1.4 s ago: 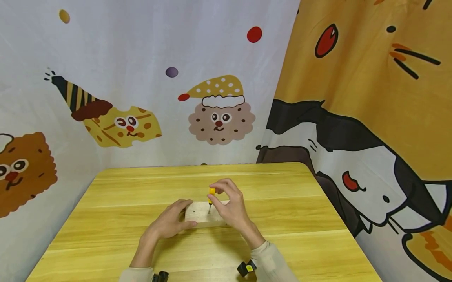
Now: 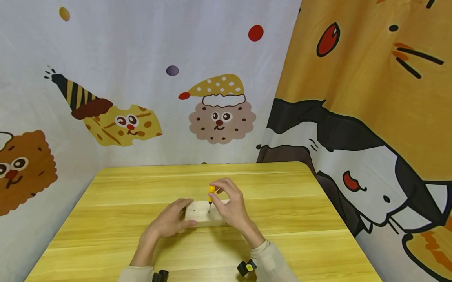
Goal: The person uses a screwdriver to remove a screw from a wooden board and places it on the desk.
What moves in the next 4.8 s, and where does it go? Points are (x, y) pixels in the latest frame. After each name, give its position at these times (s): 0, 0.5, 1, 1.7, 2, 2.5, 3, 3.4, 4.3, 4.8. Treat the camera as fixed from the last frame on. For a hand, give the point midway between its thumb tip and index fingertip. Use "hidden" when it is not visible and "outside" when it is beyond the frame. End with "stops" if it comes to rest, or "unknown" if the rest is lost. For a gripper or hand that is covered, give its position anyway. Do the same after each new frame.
yellow-handled screwdriver: (211, 196) (211, 196) (214, 194) (218, 191) (221, 190) (231, 187) (242, 187) (247, 186) (251, 186) (252, 186)
left hand: (195, 211) (195, 211) (196, 211) (202, 208) (206, 209) (211, 213) stops
right hand: (209, 190) (211, 189) (216, 186) (222, 183) (226, 181) (237, 178) (248, 177) (254, 176) (258, 177) (260, 177)

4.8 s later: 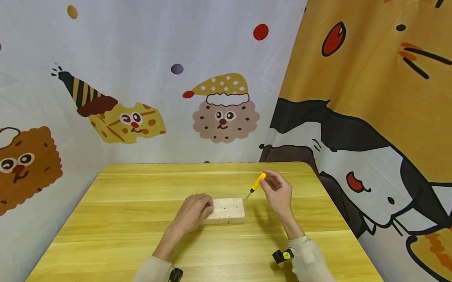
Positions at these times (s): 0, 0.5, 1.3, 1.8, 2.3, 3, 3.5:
yellow-handled screwdriver: (255, 186) (258, 185) (265, 184) (265, 189) (266, 194) (262, 199) hidden
left hand: (214, 210) (209, 204) (186, 197) (176, 198) (176, 204) (177, 209) unknown
right hand: (263, 176) (265, 176) (272, 173) (272, 176) (270, 181) (264, 186) unknown

